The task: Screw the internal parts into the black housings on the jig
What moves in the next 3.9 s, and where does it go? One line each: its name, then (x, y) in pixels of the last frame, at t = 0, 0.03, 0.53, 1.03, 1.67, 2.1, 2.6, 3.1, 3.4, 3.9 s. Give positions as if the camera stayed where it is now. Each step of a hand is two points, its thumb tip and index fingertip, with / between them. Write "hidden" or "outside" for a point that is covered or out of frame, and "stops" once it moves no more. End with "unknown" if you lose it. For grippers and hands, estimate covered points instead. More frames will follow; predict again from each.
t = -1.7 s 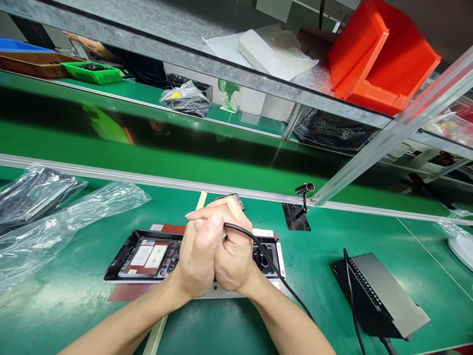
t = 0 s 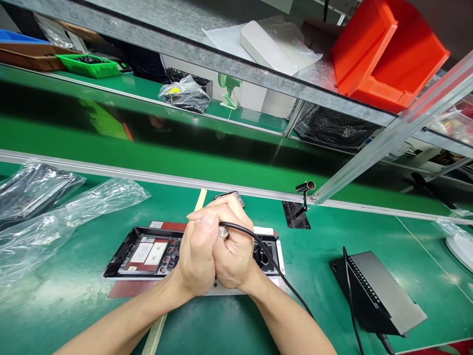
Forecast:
right hand: (201, 223)/(188, 217) (202, 223)/(187, 218) (206, 223)/(188, 224) (203, 223)/(186, 222) (205, 223)/(186, 221) (205, 223)/(185, 224) (205, 223)/(185, 225) (205, 225)/(186, 225) (204, 223)/(185, 225) (205, 223)/(190, 226)

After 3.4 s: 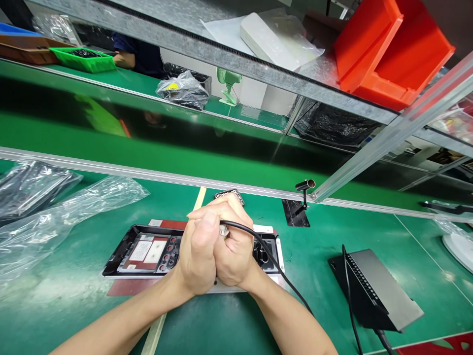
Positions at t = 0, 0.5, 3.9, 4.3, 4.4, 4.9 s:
right hand: (204, 221)/(185, 224) (206, 222)/(190, 225) (206, 222)/(188, 226) (205, 221)/(191, 212) (204, 220)/(191, 212) (212, 222)/(199, 209)

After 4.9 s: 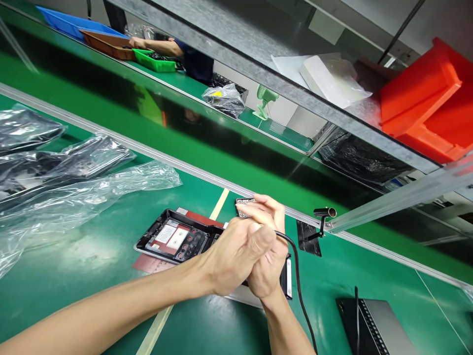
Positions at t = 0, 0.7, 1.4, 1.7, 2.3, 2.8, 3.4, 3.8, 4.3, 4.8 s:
yellow-handled soldering iron with black cord: (268, 242) (248, 250) (239, 250) (240, 251) (239, 252) (238, 251) (239, 252) stops
left hand: (275, 226)/(254, 258) (218, 221)/(208, 236) (224, 244)/(204, 249) (222, 242)/(208, 248) stops
right hand: (249, 227)/(238, 211) (275, 227)/(255, 243) (275, 227)/(255, 251) (273, 231)/(258, 256) (273, 229)/(257, 256) (271, 231)/(256, 257) (273, 229)/(258, 255) (270, 231)/(257, 257) stops

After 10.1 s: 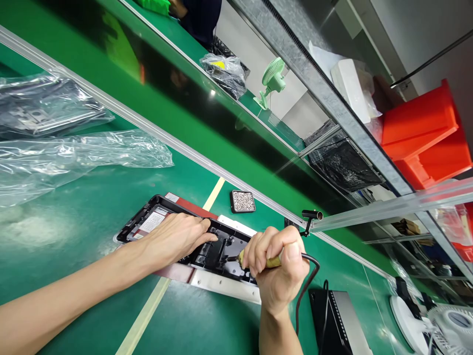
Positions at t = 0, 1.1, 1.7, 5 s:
yellow-handled soldering iron with black cord: (260, 260) (272, 245) (268, 235) hidden
right hand: (288, 235)/(271, 262) (309, 219)/(290, 244) (300, 209)/(282, 230) unknown

